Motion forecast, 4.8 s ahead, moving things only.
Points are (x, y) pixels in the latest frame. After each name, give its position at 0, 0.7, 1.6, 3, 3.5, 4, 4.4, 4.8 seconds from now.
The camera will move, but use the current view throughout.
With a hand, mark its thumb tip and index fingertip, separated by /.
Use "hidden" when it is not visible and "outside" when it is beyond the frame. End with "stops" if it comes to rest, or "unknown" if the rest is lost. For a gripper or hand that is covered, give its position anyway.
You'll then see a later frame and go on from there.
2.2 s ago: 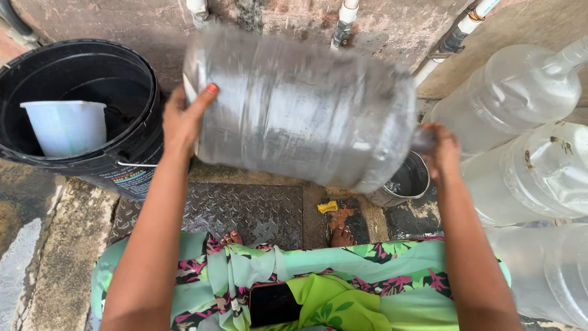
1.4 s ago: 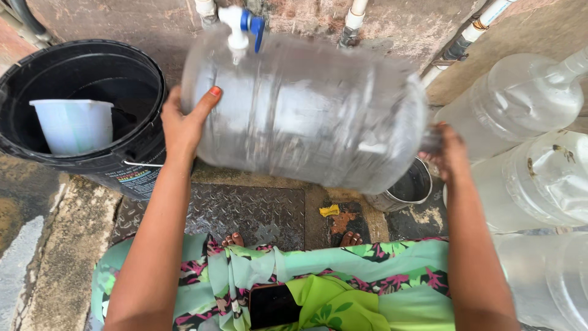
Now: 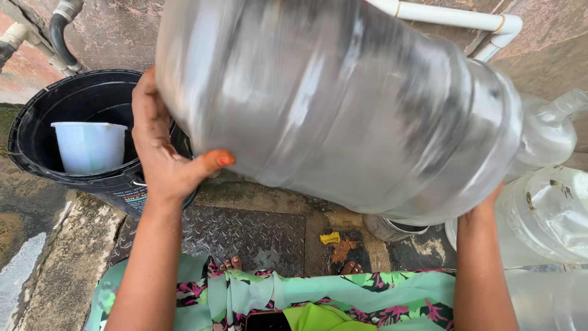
large clear water jug with blue and white tap: (331, 101) (337, 113) (342, 139) (324, 104) (300, 183) (305, 122) (302, 161) (323, 119)
left hand: (215, 140)/(178, 86) (167, 138)/(168, 89) (177, 120)/(185, 102) (168, 136)/(180, 100) (222, 138)/(199, 150) (175, 149)/(110, 102) (214, 130)/(190, 136) (202, 152)/(165, 89)
right hand: (501, 145)/(482, 127) (521, 142)/(496, 128) (513, 164)/(477, 156) (498, 147)/(479, 144) (418, 173)/(410, 178) (484, 167)/(469, 158) (439, 164)/(427, 168) (473, 145)/(454, 144)

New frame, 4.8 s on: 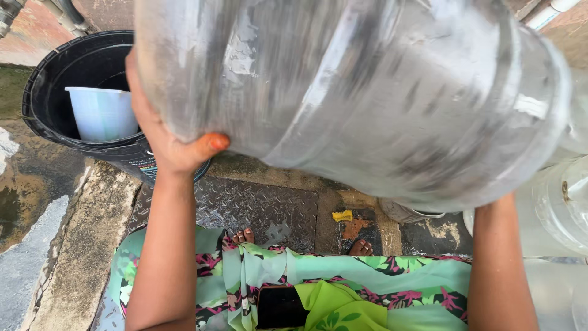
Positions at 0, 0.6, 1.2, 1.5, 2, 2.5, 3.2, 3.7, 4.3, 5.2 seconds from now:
large clear water jug with blue and white tap: (345, 92) (349, 76) (308, 157) (356, 89) (310, 174) (346, 105) (340, 113) (332, 124) (326, 109) (358, 90)
left hand: (215, 126)/(176, 54) (137, 92)/(162, 60) (237, 104)/(204, 113) (165, 106)/(172, 65) (240, 119)/(209, 127) (192, 121)/(144, 52) (246, 99)/(236, 90) (255, 102)/(248, 99) (235, 88)/(225, 89) (183, 74)/(197, 64)
right hand: (508, 127)/(486, 125) (540, 126)/(518, 120) (438, 155)/(425, 159) (551, 126)/(526, 125) (420, 165)/(414, 172) (525, 127)/(514, 120) (555, 125)/(502, 115) (540, 138)/(469, 139) (476, 129)/(468, 136) (569, 122)/(540, 115)

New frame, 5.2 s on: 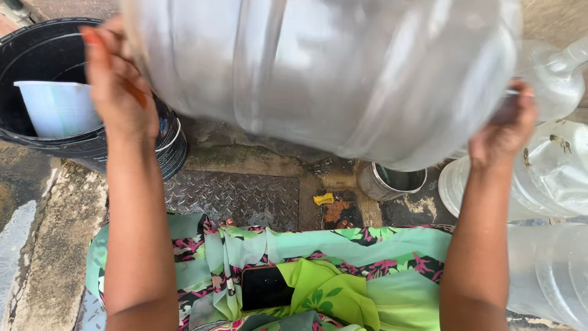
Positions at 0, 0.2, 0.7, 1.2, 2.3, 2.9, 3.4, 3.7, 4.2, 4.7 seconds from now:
large clear water jug with blue and white tap: (326, 69) (323, 72) (299, 129) (304, 77) (286, 152) (306, 77) (312, 63) (290, 79) (294, 97) (301, 81)
left hand: (140, 59)/(157, 49) (161, 112)/(120, 43) (203, 92)/(186, 100) (178, 88)/(139, 51) (220, 97)/(179, 109) (205, 83)/(151, 37) (151, 74)/(150, 47) (118, 122)/(91, 63) (175, 87)/(168, 85) (189, 88)/(166, 70)
right hand: (526, 90)/(501, 86) (519, 88)/(486, 89) (433, 120)/(427, 123) (464, 102)/(449, 103) (402, 146)/(389, 154) (461, 109)/(439, 108) (486, 108)/(480, 100) (475, 112)/(461, 100) (445, 118)/(435, 117) (455, 108)/(442, 108)

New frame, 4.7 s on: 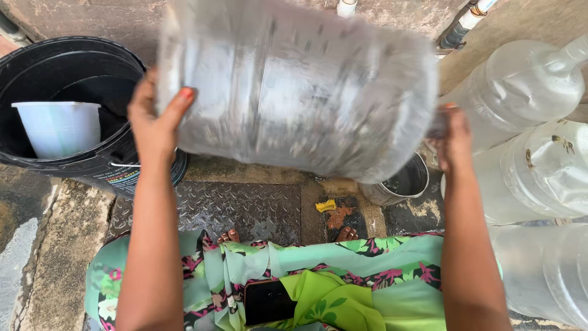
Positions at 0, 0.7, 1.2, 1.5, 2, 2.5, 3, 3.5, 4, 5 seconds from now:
large clear water jug with blue and white tap: (299, 90) (303, 87) (285, 135) (310, 85) (293, 161) (314, 96) (301, 117) (322, 90) (332, 82) (321, 78)
left hand: (187, 103)/(163, 85) (168, 160)/(108, 67) (178, 102)/(171, 100) (78, 158)/(99, 70) (204, 100)/(184, 125) (163, 146)/(105, 74) (203, 108)/(183, 104) (199, 123)/(161, 71) (125, 107)/(130, 57) (117, 108)/(135, 81)
right hand: (454, 111)/(441, 110) (485, 108)/(466, 98) (417, 132)/(399, 144) (518, 111)/(496, 99) (408, 141)/(400, 147) (497, 103)/(474, 99) (451, 117)/(439, 125) (475, 107)/(459, 103) (514, 102)/(501, 91) (537, 115)/(521, 89)

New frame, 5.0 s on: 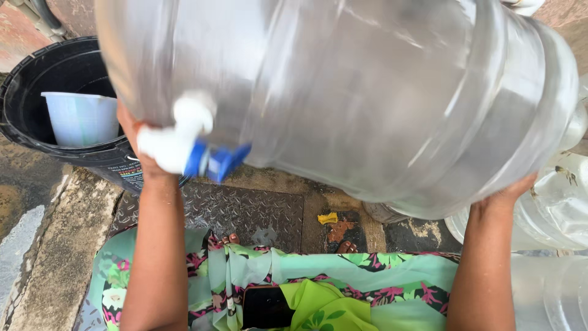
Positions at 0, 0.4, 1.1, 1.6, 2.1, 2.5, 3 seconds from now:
large clear water jug with blue and white tap: (335, 92) (300, 159) (314, 103) (309, 94) (309, 128) (336, 100) (299, 155)
left hand: (142, 103)/(160, 81) (224, 114)/(191, 125) (189, 127)/(171, 68) (117, 95)/(154, 86) (215, 107)/(197, 105) (155, 103)/(171, 81) (222, 111)/(190, 117)
right hand: (541, 144)/(526, 118) (424, 151)/(414, 156) (430, 140)/(421, 133) (481, 133)/(468, 124) (447, 142)/(435, 146) (533, 135)/(519, 120) (420, 156)/(410, 160)

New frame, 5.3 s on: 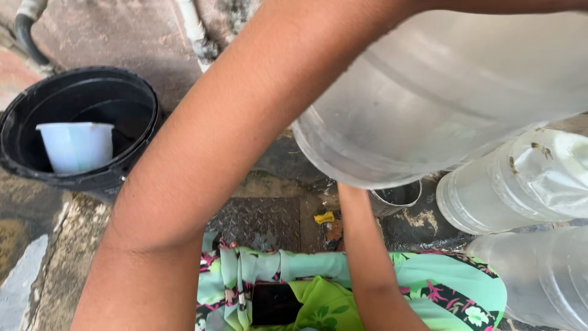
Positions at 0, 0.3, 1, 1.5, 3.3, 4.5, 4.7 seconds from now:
large clear water jug with blue and white tap: (427, 87) (438, 99) (445, 114) (435, 126) hidden (276, 164) (275, 165)
white plastic mug: (77, 146) (77, 146) hidden hidden hidden (77, 146) (102, 144)
right hand: (356, 124)/(348, 117) (385, 134)/(373, 123) (429, 145)/(415, 135) (415, 166)/(411, 161) (417, 144)/(413, 144) (289, 134)/(301, 106) (293, 137)/(305, 110)

